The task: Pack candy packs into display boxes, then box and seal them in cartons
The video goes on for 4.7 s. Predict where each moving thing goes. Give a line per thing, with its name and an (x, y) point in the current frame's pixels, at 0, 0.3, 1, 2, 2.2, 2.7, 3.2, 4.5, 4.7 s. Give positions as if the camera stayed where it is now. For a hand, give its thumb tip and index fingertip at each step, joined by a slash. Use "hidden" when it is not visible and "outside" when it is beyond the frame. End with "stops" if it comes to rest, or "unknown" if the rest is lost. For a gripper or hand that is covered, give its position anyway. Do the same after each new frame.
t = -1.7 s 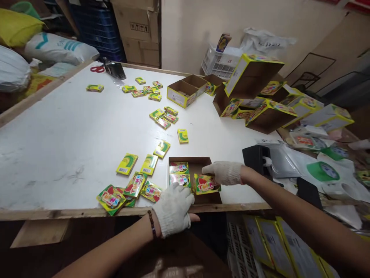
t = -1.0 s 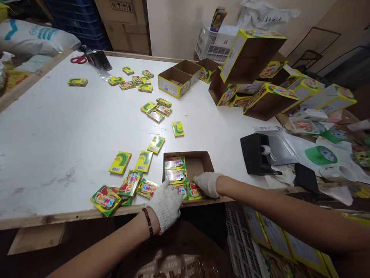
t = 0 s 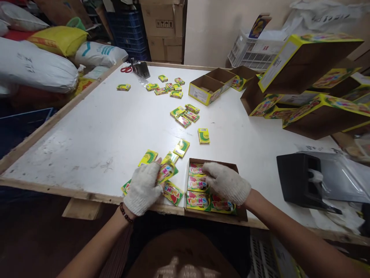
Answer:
yellow-green candy pack: (165, 171) (203, 182) (218, 186) (225, 185) (227, 185) hidden hidden hidden hidden
yellow-green candy pack: (172, 192) (173, 195) (189, 172) (207, 171) (214, 162) (220, 168) (224, 171) hidden hidden
left hand: (164, 179)/(165, 164) (173, 184)/(177, 170) (192, 174)/(185, 168) (210, 173)/(203, 167) (217, 167)/(210, 164) (230, 206)/(219, 194) (224, 189)/(221, 186) (219, 174)/(221, 174) (214, 178)/(214, 176)
right hand: (203, 180)/(200, 175) (214, 176)/(207, 171) (221, 187)/(220, 184) unknown

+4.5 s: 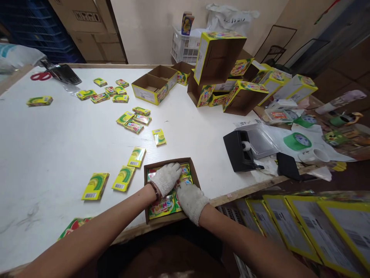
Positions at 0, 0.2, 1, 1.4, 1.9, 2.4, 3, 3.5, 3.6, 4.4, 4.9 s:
yellow-green candy pack: (124, 178) (124, 178) (124, 178) (124, 178) (126, 177) (175, 174) (165, 166) (179, 180) (179, 183) hidden hidden
yellow-green candy pack: (72, 229) (72, 229) (72, 229) (72, 229) (72, 229) (72, 229) (72, 229) (72, 229) (72, 229) (78, 231) (176, 168)
left hand: (177, 175)/(180, 173) (171, 181)/(173, 178) (159, 191)/(163, 188) (156, 189)/(162, 185) (125, 185)/(119, 174) (162, 179)/(173, 160) (157, 175)/(164, 165) (181, 207)/(175, 208) (174, 214)/(171, 215) (91, 229)/(101, 205) (165, 165)/(168, 164)
right hand: (184, 192)/(181, 193) (184, 185)/(180, 184) (178, 177)/(174, 170) (178, 178)/(173, 173) (178, 181)/(174, 172) (177, 170)/(176, 170) (172, 161)/(168, 163) (184, 183)/(178, 176) (186, 186)/(178, 178) (162, 181)/(161, 182) (189, 163)/(186, 163)

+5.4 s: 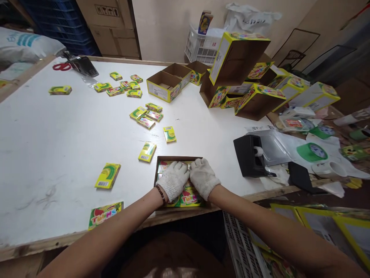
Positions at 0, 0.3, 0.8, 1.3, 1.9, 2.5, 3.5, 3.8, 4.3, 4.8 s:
yellow-green candy pack: (108, 175) (108, 175) (113, 182) (129, 182) (113, 193) (114, 197) (161, 207) stops
yellow-green candy pack: (106, 214) (106, 214) (106, 214) (105, 213) (109, 198) (116, 206) hidden hidden hidden hidden
yellow-green candy pack: (169, 134) (169, 134) (169, 134) (169, 134) (169, 134) (169, 134) (169, 134) (169, 134) (161, 130) (148, 137)
left hand: (183, 178)/(186, 174) (173, 174)/(175, 173) (117, 189)/(106, 171) (106, 211)/(107, 205) (111, 197)/(106, 194) (106, 206)/(110, 203) (145, 188)/(151, 181) (147, 158)/(142, 147) (135, 144)/(144, 144) (145, 137)/(147, 136)
right hand: (195, 171)/(194, 171) (191, 175)/(188, 169) (157, 176)/(153, 169) (139, 178)/(135, 169) (125, 195)/(114, 188) (131, 197)/(126, 192) (165, 200)/(162, 200) (161, 179)/(159, 174) (160, 137)/(159, 130) (149, 132)/(153, 135)

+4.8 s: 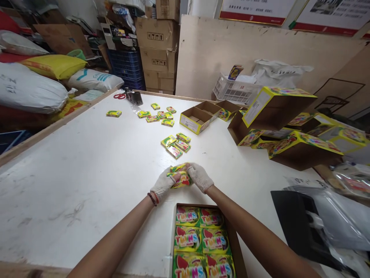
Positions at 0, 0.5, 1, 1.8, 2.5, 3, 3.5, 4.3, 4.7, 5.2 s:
yellow-green candy pack: (179, 179) (177, 178) (200, 223) hidden hidden hidden hidden hidden hidden hidden
yellow-green candy pack: (180, 169) (178, 175) (200, 218) hidden hidden hidden hidden hidden hidden hidden
yellow-green candy pack: (174, 151) (174, 151) (174, 151) (178, 158) (172, 165) (173, 165) hidden hidden hidden hidden
yellow-green candy pack: (183, 145) (183, 145) (183, 145) (183, 145) (174, 157) (174, 162) (180, 176) (196, 214) (217, 196) hidden
left hand: (181, 173)/(180, 169) (179, 180)/(174, 173) (174, 195)/(182, 187) (176, 161)/(179, 156) (168, 165)/(168, 169) (173, 165)/(166, 161) (187, 183)/(179, 173) (200, 276)/(193, 263) (199, 233)/(199, 229) (194, 233)/(195, 227)
right hand: (184, 165)/(185, 168) (182, 181)/(181, 175) (199, 218)/(192, 205) (192, 172)/(189, 173) (178, 164)/(175, 156) (182, 168)/(176, 162) unknown

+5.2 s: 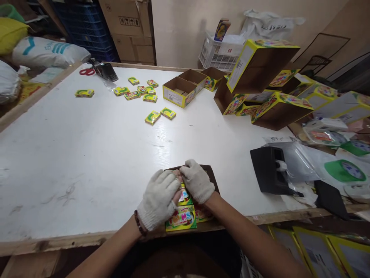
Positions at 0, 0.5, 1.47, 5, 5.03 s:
empty yellow display box: (180, 90) (180, 90) (172, 90) (119, 82) (118, 82)
left hand: (178, 190)/(179, 186) (161, 176)/(164, 167) (139, 119)/(138, 119) (86, 122)/(90, 122) (92, 121)/(94, 120)
right hand: (182, 173)/(181, 178) (181, 193)/(185, 176) (178, 97)/(178, 96) unknown

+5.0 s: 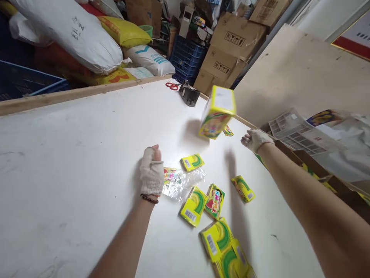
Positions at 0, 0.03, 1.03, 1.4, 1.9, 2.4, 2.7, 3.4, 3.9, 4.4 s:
yellow-green candy pack: (192, 162) (192, 162) (217, 185) (251, 224) hidden hidden hidden hidden hidden hidden
yellow-green candy pack: (243, 188) (243, 188) (266, 237) outside hidden hidden hidden hidden hidden hidden
empty yellow display box: (211, 115) (211, 114) (202, 112) stops
left hand: (159, 151)/(161, 148) (166, 153)/(166, 148) (210, 189)/(212, 182) (277, 254)/(251, 213) unknown

